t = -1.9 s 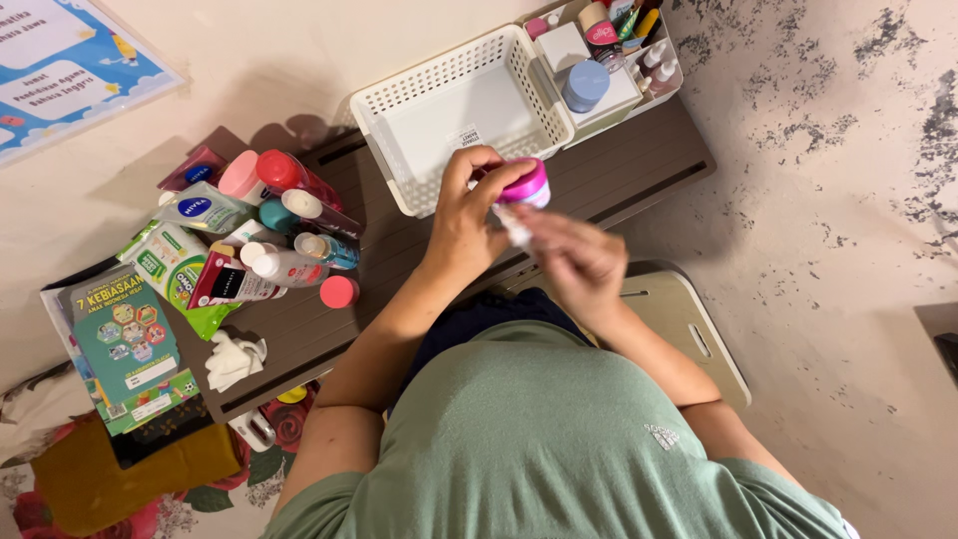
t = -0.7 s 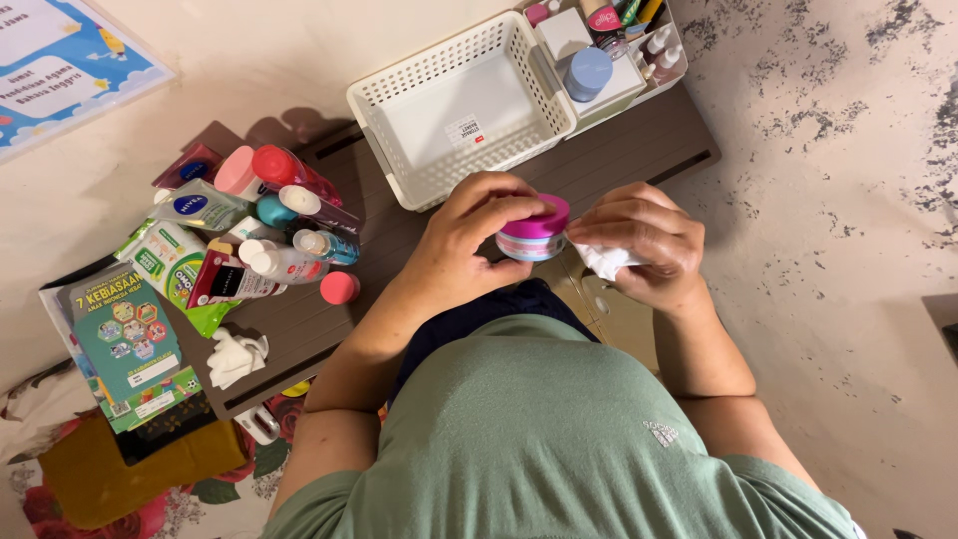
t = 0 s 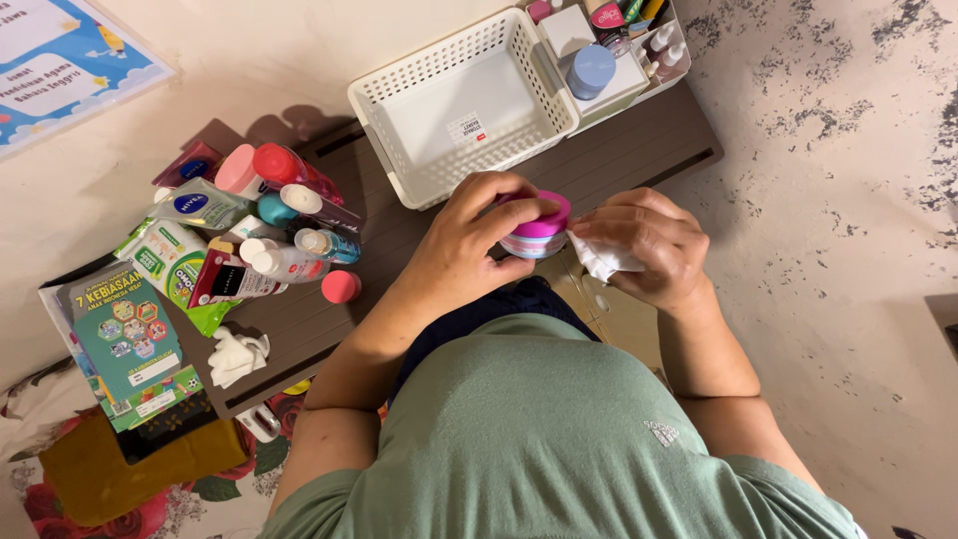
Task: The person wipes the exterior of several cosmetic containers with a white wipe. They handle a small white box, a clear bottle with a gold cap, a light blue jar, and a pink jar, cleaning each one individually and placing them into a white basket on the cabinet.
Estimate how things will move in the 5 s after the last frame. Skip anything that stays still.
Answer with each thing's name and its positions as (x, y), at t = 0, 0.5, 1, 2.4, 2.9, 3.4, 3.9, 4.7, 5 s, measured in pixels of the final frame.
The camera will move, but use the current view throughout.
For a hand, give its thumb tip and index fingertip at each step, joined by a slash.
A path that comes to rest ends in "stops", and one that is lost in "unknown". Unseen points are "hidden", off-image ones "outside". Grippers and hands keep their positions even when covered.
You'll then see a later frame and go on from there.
light blue jar with pink lid: (536, 225) (538, 228) (536, 227) (521, 199) (513, 208) (519, 207) (520, 209) (510, 227) (508, 216)
white wipe: (602, 258) (603, 267) (599, 267) (612, 188) (539, 216) (546, 277) (549, 298) (544, 240) (612, 251)
left hand: (527, 263)/(540, 208) (530, 265)/(542, 213) (526, 264)/(542, 210) (538, 233)/(535, 164) (482, 181)/(527, 164) (479, 202)/(528, 174) (473, 212)/(527, 181) (466, 181)/(534, 196) (449, 172)/(528, 190)
right hand: (572, 251)/(586, 229) (564, 247)/(585, 234) (571, 254)/(579, 240) (609, 199)/(607, 180) (559, 233)/(536, 182) (560, 257)/(525, 243) (558, 279)/(525, 272) (568, 244)/(534, 203) (607, 243)/(573, 221)

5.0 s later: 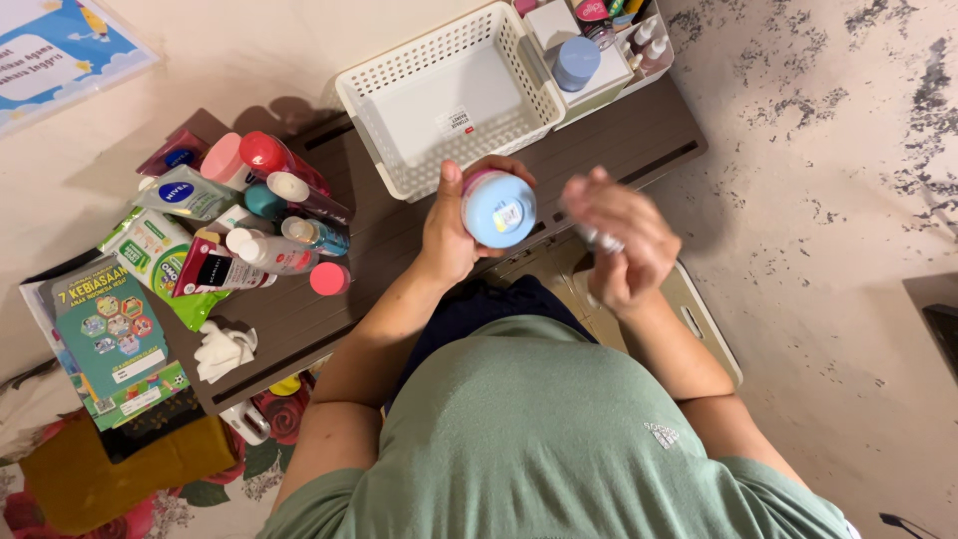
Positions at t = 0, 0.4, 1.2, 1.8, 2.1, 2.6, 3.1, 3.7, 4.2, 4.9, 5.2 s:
light blue jar with pink lid: (498, 207) (507, 202) (507, 199) (510, 218) (509, 216) (509, 216) (497, 180) (523, 198) (520, 206) (519, 200) (513, 197)
white wipe: (602, 240) (509, 267) (506, 259) (539, 239) (534, 242) (547, 217) (588, 188) (549, 191) (551, 196) (553, 203) (542, 225)
left hand: (438, 163)/(518, 181) (455, 180)/(527, 179) (467, 179)/(525, 183) (486, 186)/(529, 183) (485, 191)/(522, 187) (465, 168)/(526, 185) (523, 214)/(474, 133) (532, 235)/(518, 166) (535, 241)/(523, 172) (533, 237)/(514, 176) (532, 239)/(515, 170)
right hand: (597, 232)/(562, 210) (529, 248)/(498, 231) (535, 249)/(497, 226) (557, 235)/(526, 211) (550, 229)/(518, 212) (570, 215)/(542, 179) (607, 194)/(591, 171) (566, 187)/(545, 165) (555, 205)/(541, 187) (567, 213)/(549, 176) (561, 220)/(539, 189)

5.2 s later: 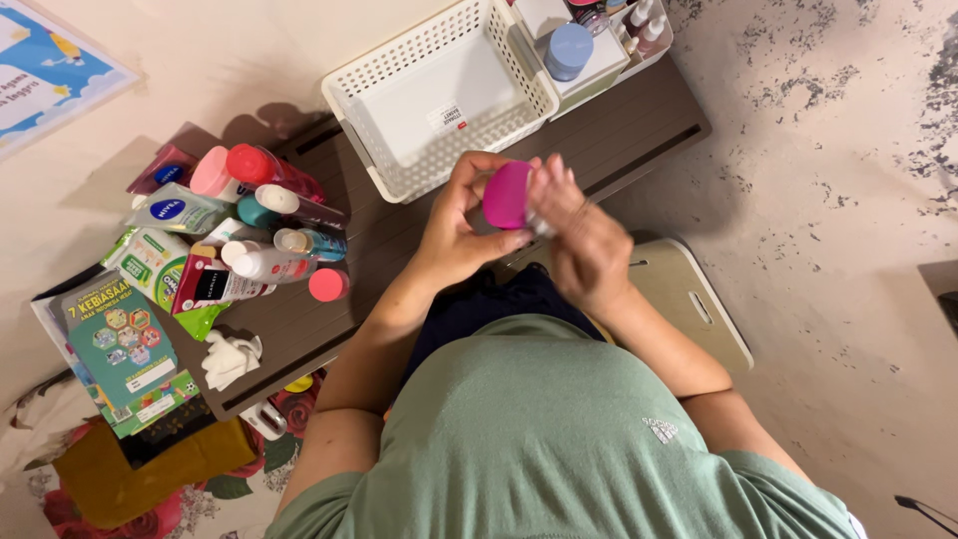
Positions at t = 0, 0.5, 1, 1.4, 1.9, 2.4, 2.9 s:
light blue jar with pink lid: (509, 196) (527, 217) (512, 194) (508, 204) (517, 186) (520, 200) (508, 194)
white wipe: (539, 225) (571, 182) (551, 224) (531, 240) (505, 261) (550, 190) (543, 211)
left hand: (530, 238)/(510, 168) (529, 256)/(519, 179) (531, 222)/(500, 164) (538, 230)/(515, 170) (529, 217)/(511, 153) (530, 241)/(513, 177) (529, 230)/(504, 170)
right hand: (559, 218)/(533, 188) (584, 197)/(566, 160) (576, 214)/(548, 190) (540, 212)/(524, 179) (549, 254)/(513, 245) (570, 216)/(551, 178) (578, 221)/(545, 188)

